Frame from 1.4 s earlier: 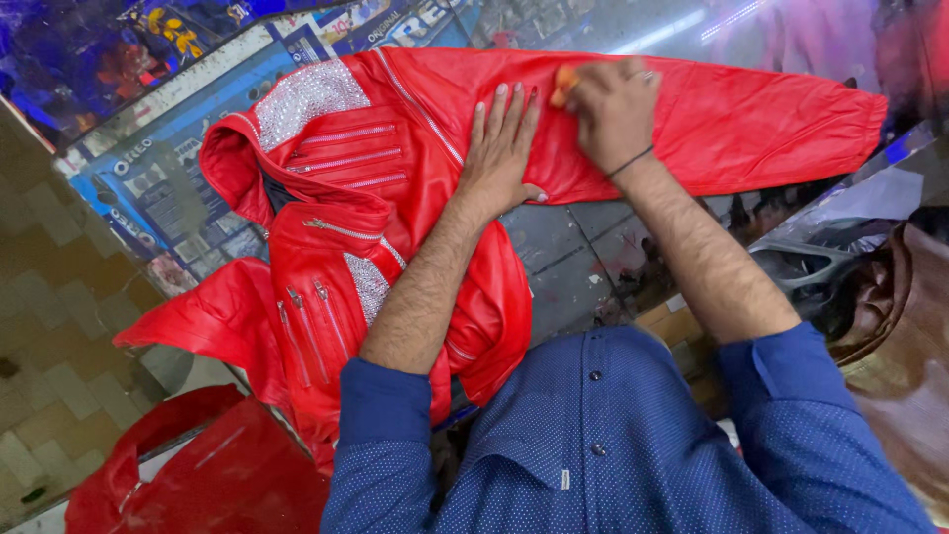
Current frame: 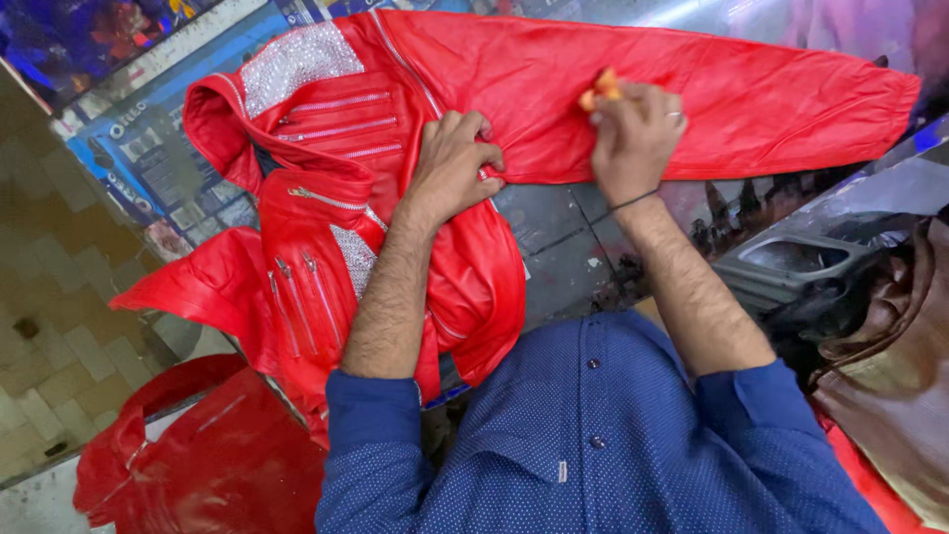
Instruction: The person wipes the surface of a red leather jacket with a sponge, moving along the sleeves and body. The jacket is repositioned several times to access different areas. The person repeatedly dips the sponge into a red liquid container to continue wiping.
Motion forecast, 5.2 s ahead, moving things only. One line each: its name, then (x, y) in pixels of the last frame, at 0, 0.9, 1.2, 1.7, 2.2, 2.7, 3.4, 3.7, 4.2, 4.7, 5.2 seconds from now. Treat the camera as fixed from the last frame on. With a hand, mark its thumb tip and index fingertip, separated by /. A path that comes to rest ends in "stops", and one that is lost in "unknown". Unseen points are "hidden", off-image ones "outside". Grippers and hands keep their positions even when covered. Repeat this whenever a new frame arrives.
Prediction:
orange sponge stained red: (602, 92) (616, 37) (605, 69) (526, 43) (597, 72) (524, 68) (483, 29) (492, 21) (504, 17) (513, 29) (491, 32)
left hand: (498, 185)/(497, 168) (503, 149)/(498, 130) (504, 151)/(478, 82) (501, 156)/(442, 59) (490, 147)/(438, 59) (472, 103)/(426, 36) (492, 107)/(432, 35) (499, 99)/(436, 28) (499, 105)/(437, 31) stops
right hand: (609, 122)/(600, 112) (617, 66)/(617, 47) (586, 93)/(594, 79) (532, 64)/(522, 66) (605, 89)/(598, 79) (522, 80)/(525, 58) (486, 17)/(496, 12) (492, 11)/(500, 8) (513, 10)/(524, 5) (499, 33)/(516, 30) (488, 30)/(499, 27)

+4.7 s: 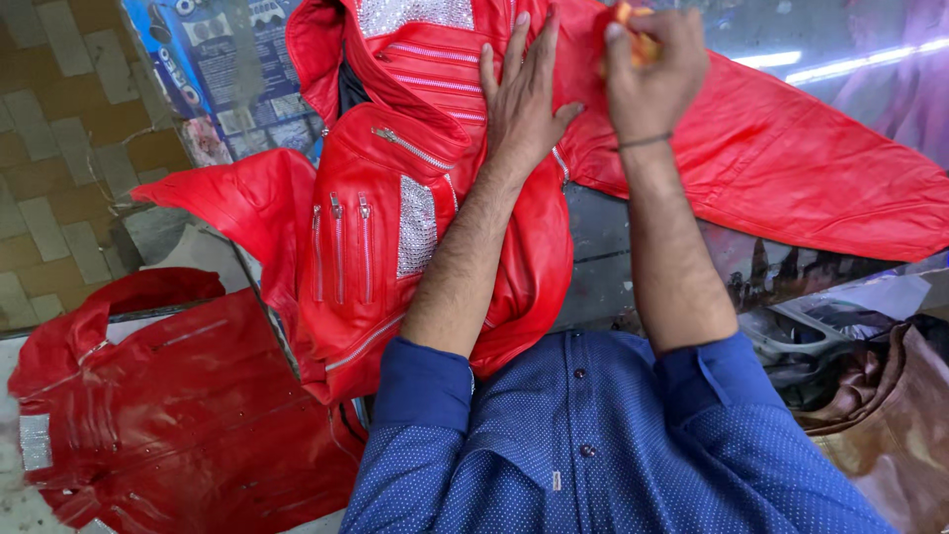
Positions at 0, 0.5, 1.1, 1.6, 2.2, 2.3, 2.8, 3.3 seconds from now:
orange sponge stained red: (629, 36) (602, 31) (625, 33) (700, 98) (658, 61) (667, 95) (615, 122) (657, 61)
left hand: (577, 114)/(551, 16) (576, 113)/(553, 18) (579, 112)/(552, 17) (580, 111)/(546, 16) (576, 113)/(543, 21) (577, 110)/(542, 18) (581, 183)/(557, 81) (577, 183)/(554, 82)
right hand: (612, 35)/(631, 38) (599, 28)/(612, 29) (606, 28)/(620, 30) (697, 87)/(712, 86) (650, 47)/(665, 48) (664, 88)/(680, 84) (636, 132)/(625, 127) (652, 74)/(662, 62)

